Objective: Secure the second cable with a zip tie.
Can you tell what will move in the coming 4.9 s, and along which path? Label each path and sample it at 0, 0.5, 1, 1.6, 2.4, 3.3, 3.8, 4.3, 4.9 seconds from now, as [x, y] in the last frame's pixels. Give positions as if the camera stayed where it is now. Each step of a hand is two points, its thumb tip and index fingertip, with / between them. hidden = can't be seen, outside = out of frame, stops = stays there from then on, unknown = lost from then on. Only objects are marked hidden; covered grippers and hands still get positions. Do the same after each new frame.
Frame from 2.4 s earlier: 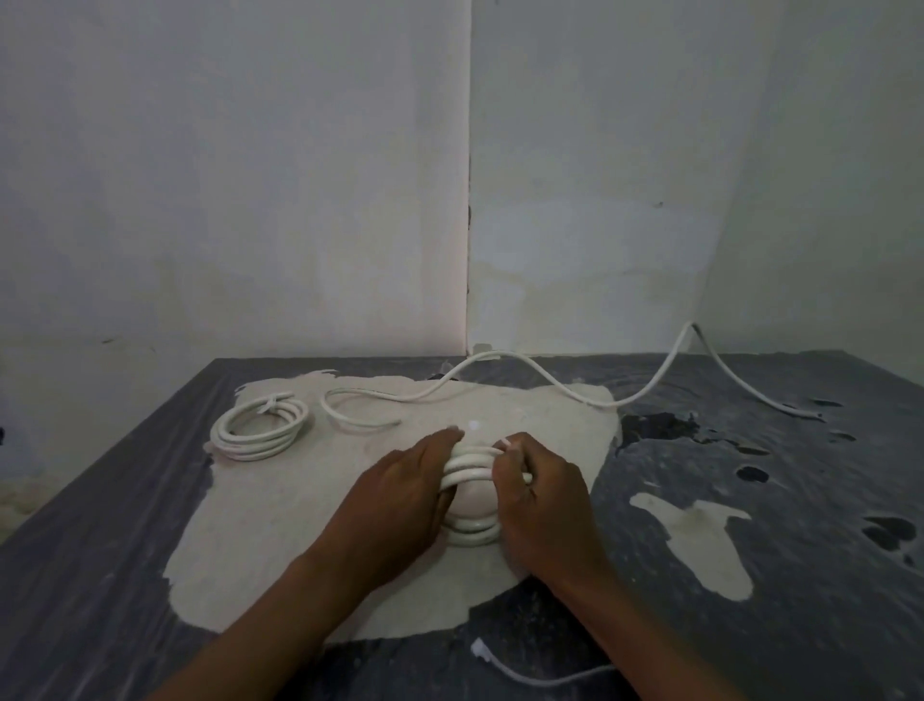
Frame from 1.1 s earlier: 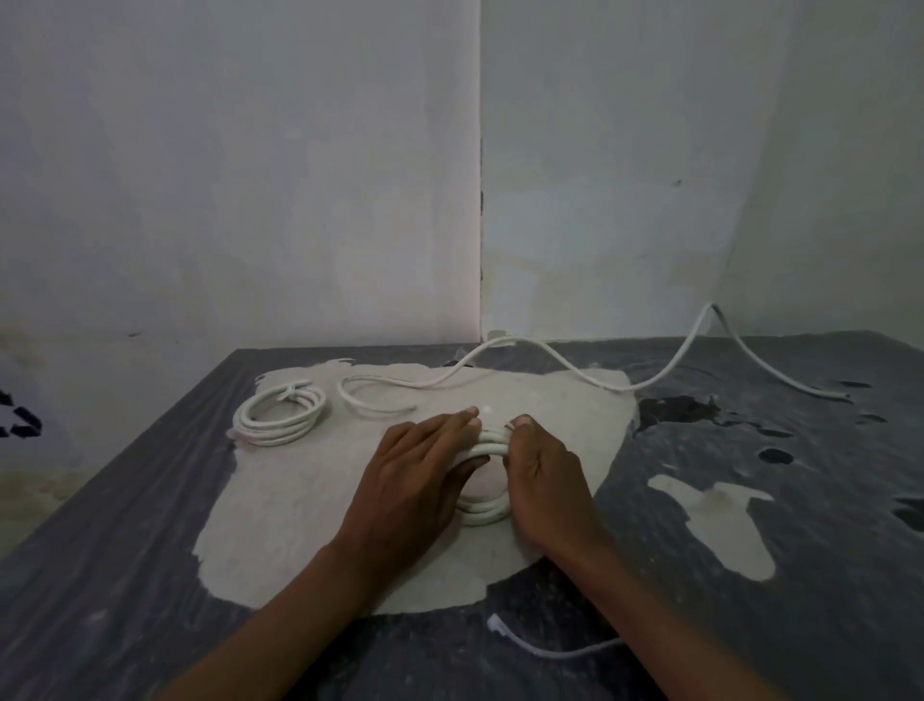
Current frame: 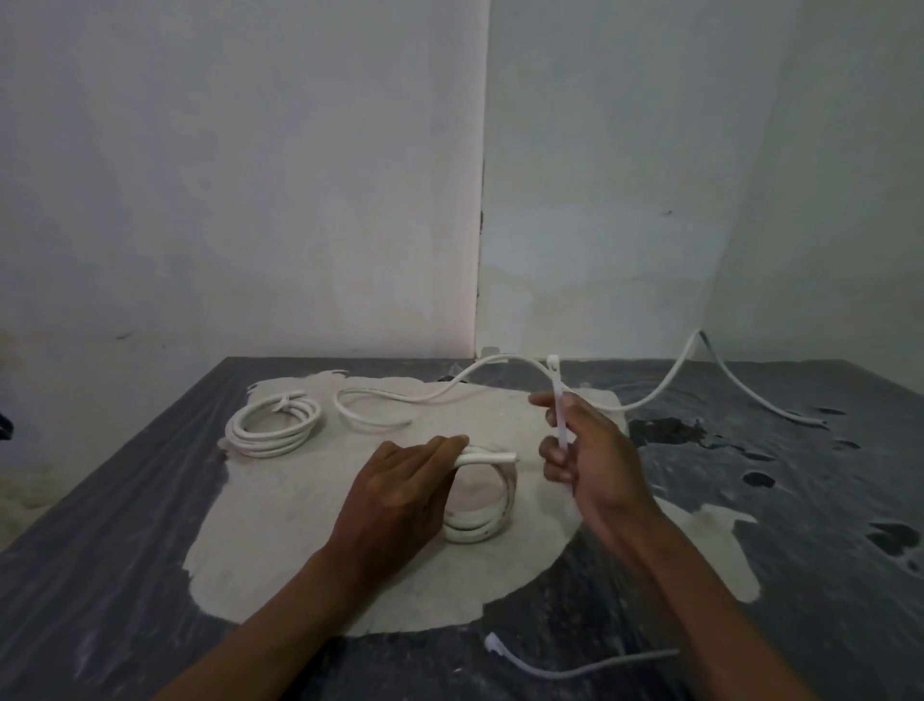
coiled white cable: [478, 494] [480, 490] [485, 496] [486, 499] [492, 501] [492, 500] [494, 504] stops
white zip tie: [559, 408] [542, 412] [509, 407] [535, 395] [532, 402] [482, 484] [477, 479] [483, 446] [481, 453]
left hand: [466, 472]/[465, 439] [469, 466]/[469, 437] [471, 473]/[474, 442] [471, 474]/[476, 442] [477, 477]/[481, 444] [482, 470]/[483, 449] [474, 482]/[477, 445] [485, 481]/[484, 451] [487, 470]/[486, 443]
right hand: [564, 396]/[526, 405] [546, 383]/[522, 385] [513, 370]/[499, 362] [557, 360]/[551, 348] [543, 368]/[540, 367] [489, 447]/[481, 437] [494, 422]/[487, 407] [480, 421]/[478, 408] [490, 448]/[476, 427]

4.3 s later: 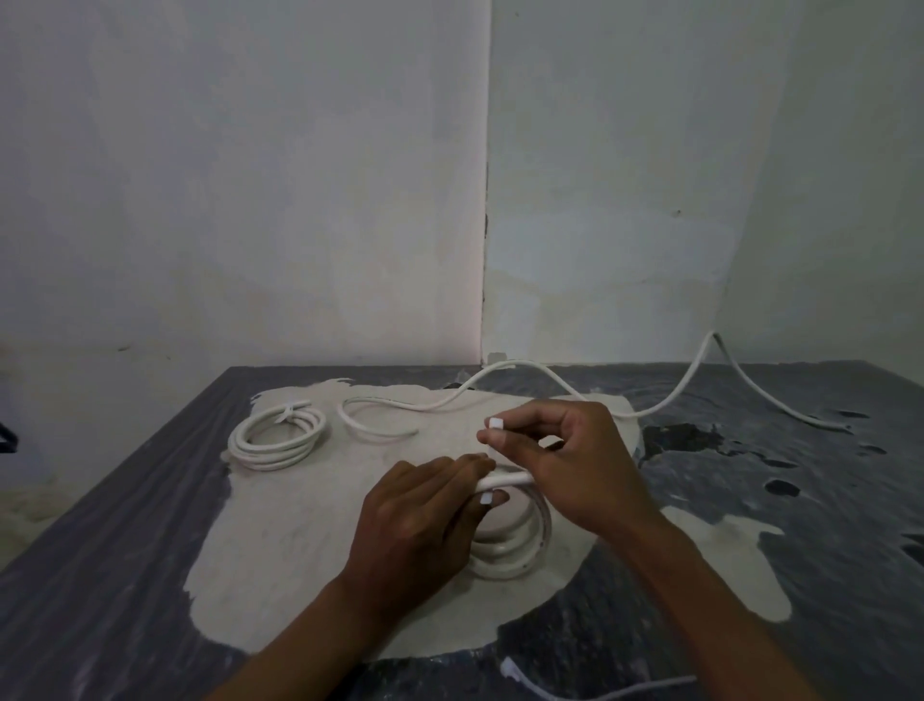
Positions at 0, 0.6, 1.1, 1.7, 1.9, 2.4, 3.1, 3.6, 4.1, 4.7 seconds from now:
white zip tie: [491, 460] [489, 468] [482, 480] [493, 455] [499, 455] [492, 463] [489, 466] [513, 458] [509, 468] [513, 471]
left hand: [494, 497]/[491, 465] [495, 486]/[493, 456] [489, 480]/[496, 466] [492, 474]/[495, 454] [508, 473]/[514, 451] [505, 465]/[511, 464] [497, 468]/[509, 447] [520, 472]/[528, 448] [523, 476]/[525, 449] [527, 485]/[503, 475]
right hand: [486, 434]/[485, 421] [498, 463]/[483, 440] [480, 483]/[470, 465] [499, 453]/[489, 436] [505, 447]/[494, 435] [501, 461]/[493, 448] [507, 462]/[500, 446] [524, 433]/[506, 434] [510, 453]/[494, 449] [526, 479]/[508, 467]

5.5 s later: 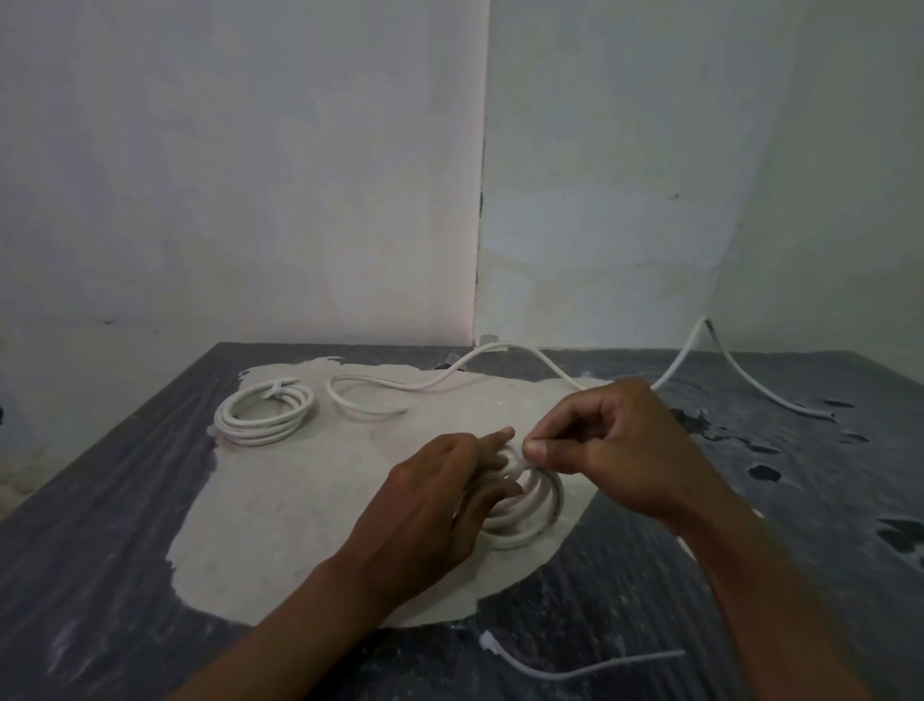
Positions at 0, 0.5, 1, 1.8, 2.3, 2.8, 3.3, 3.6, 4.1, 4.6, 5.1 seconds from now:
coiled white cable: [521, 502] [511, 495] [499, 503] [507, 510] [506, 504] [504, 505] [502, 509] [497, 506] [474, 498] [480, 510] [485, 515]
white zip tie: [517, 457] [510, 444] [501, 472] [514, 475] [499, 417] [506, 426] [510, 470] [501, 471] [484, 461] [475, 449] [481, 443]
left hand: [510, 487]/[508, 449] [499, 476]/[514, 444] [484, 481]/[495, 446] [489, 491]/[502, 455] [504, 478]/[501, 458] [497, 470]/[493, 458] [496, 471]/[491, 462] [498, 467]/[490, 458] [469, 439]/[466, 426] [466, 439]/[470, 433] [471, 445]/[476, 425]
right hand: [525, 451]/[524, 443] [500, 417]/[492, 424] [515, 496]/[509, 505] [518, 402]/[510, 454] [483, 378]/[474, 374] [516, 394]/[507, 385] [508, 419]/[484, 464] [522, 489]/[511, 426] [481, 486]/[487, 467] [483, 475]/[483, 470] [475, 470]/[487, 459]

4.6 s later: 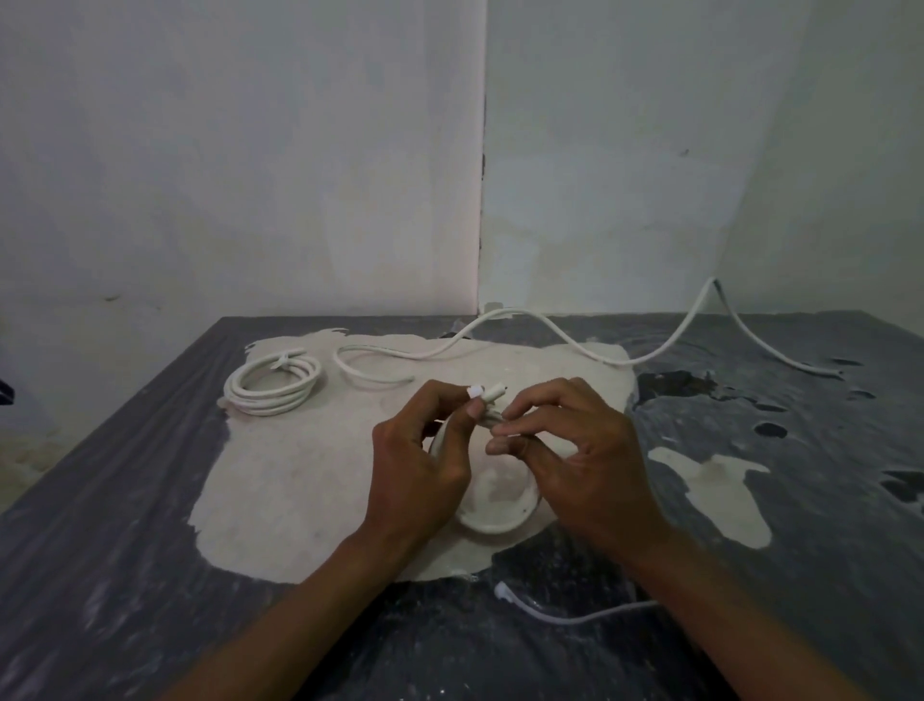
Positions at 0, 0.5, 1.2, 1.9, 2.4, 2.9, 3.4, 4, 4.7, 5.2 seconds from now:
coiled white cable: [494, 470] [498, 474] [505, 478] [508, 481] [507, 479] [503, 476] [513, 480] [516, 476] [483, 453] [464, 450]
white zip tie: [487, 411] [493, 405] [504, 415] [510, 417] [513, 414] [509, 417] [519, 417] [514, 418] [480, 410] [493, 436]
left hand: [478, 402]/[481, 395] [483, 407]/[487, 388] [496, 414]/[506, 398] [497, 419]/[506, 399] [498, 418]/[508, 395] [490, 413]/[499, 390] [492, 425]/[512, 407] [501, 422]/[507, 415] [463, 411]/[470, 399] [464, 400]/[474, 392]
right hand: [496, 435]/[495, 431] [488, 431]/[500, 419] [503, 416]/[544, 397] [511, 416]/[548, 393] [516, 404]/[556, 389] [503, 441]/[517, 396] [510, 433]/[527, 391] [513, 396]/[513, 395] [484, 423]/[486, 430] [477, 411]/[465, 455]

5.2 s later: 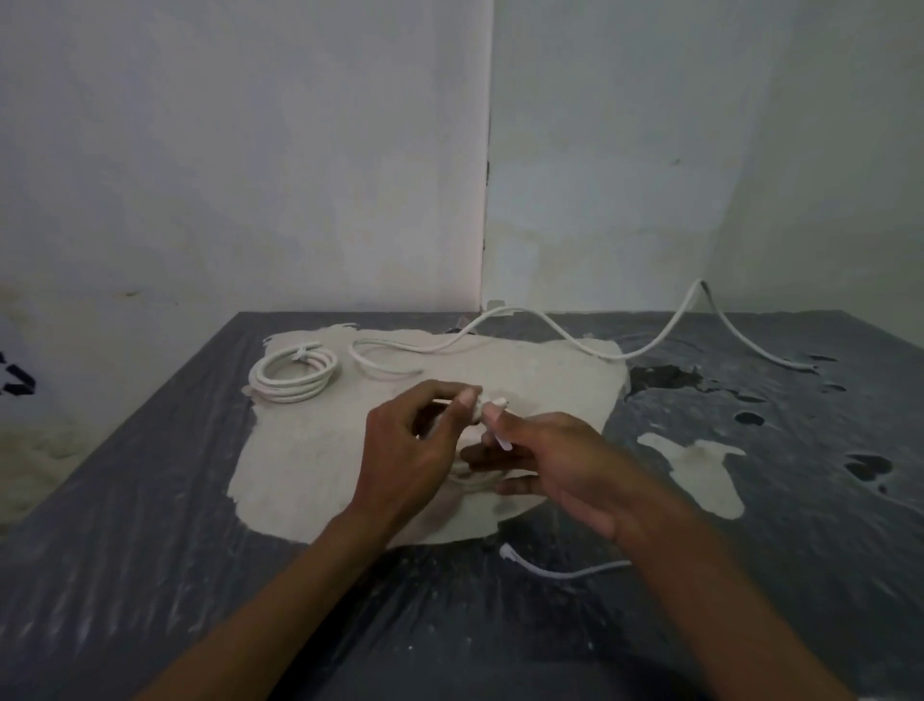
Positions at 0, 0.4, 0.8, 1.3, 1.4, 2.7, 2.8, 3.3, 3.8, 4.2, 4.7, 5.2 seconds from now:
coiled white cable: [469, 438] [477, 443] [491, 449] [492, 452] [486, 445] [491, 460] [481, 464] [480, 465] [490, 469] [482, 446] [484, 447] [469, 445]
white zip tie: [495, 425] [493, 417] [516, 430] [512, 429] [499, 432] [482, 463] [467, 466] [486, 462] [487, 452] [490, 422] [478, 429] [457, 441]
left hand: [469, 394]/[478, 386] [455, 400]/[463, 425] [461, 408]/[489, 407] [461, 412]/[484, 427] [461, 410]/[480, 428] [445, 411]/[475, 424] [436, 413]/[466, 426] [443, 413]/[471, 426] [452, 414]/[467, 426] [464, 405]/[471, 411] [443, 399]/[487, 447] [407, 382]/[457, 422]
right hand: [482, 403]/[471, 442] [498, 387]/[479, 438] [521, 402]/[508, 460] [505, 387]/[491, 456] [487, 403]/[478, 461] [486, 490]/[510, 535] [479, 490]/[496, 531] [476, 444]/[476, 482] [500, 480]/[508, 499] [497, 430]/[502, 473] [479, 419]/[477, 464] [442, 412]/[458, 377]

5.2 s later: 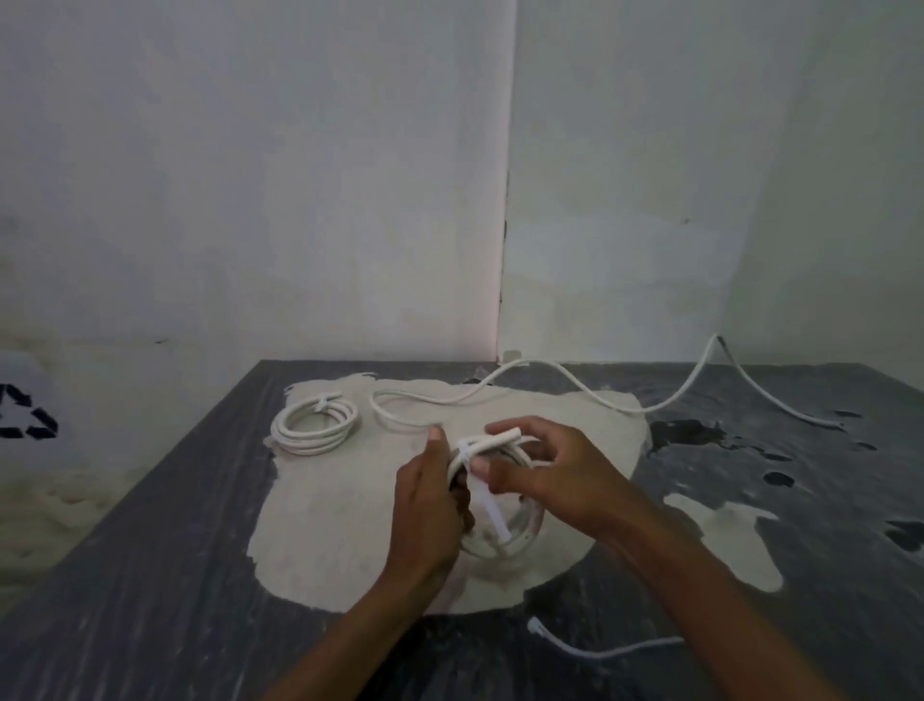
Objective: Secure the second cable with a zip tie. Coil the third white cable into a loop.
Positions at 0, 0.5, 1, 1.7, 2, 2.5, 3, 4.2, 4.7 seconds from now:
coiled white cable: [495, 496] [471, 457] [399, 415] [315, 391] [310, 404] [306, 402] [301, 405] [298, 396] [298, 396]
white zip tie: [484, 491] [468, 434] [397, 390] [313, 381] [309, 386] [301, 387] [292, 386] [289, 374] [289, 374]
long wavy white cable: [583, 387] [583, 387] [583, 387] [583, 387] [583, 387] [583, 387] [583, 387] [617, 371] [732, 378]
left hand: [435, 430]/[483, 471] [427, 421]/[467, 440] [369, 402]/[385, 391] [287, 370]/[286, 367] [279, 380]/[286, 405] [266, 371]/[288, 390] [323, 430]/[293, 385] [430, 396]/[444, 376] [440, 343]/[486, 357]
right hand: [470, 462]/[484, 426] [470, 393]/[452, 394] [417, 361]/[397, 359] [323, 366]/[334, 364] [341, 378]/[340, 397] [322, 361]/[321, 385] [323, 391]/[329, 380] [467, 382]/[449, 352] [583, 385]/[565, 362]

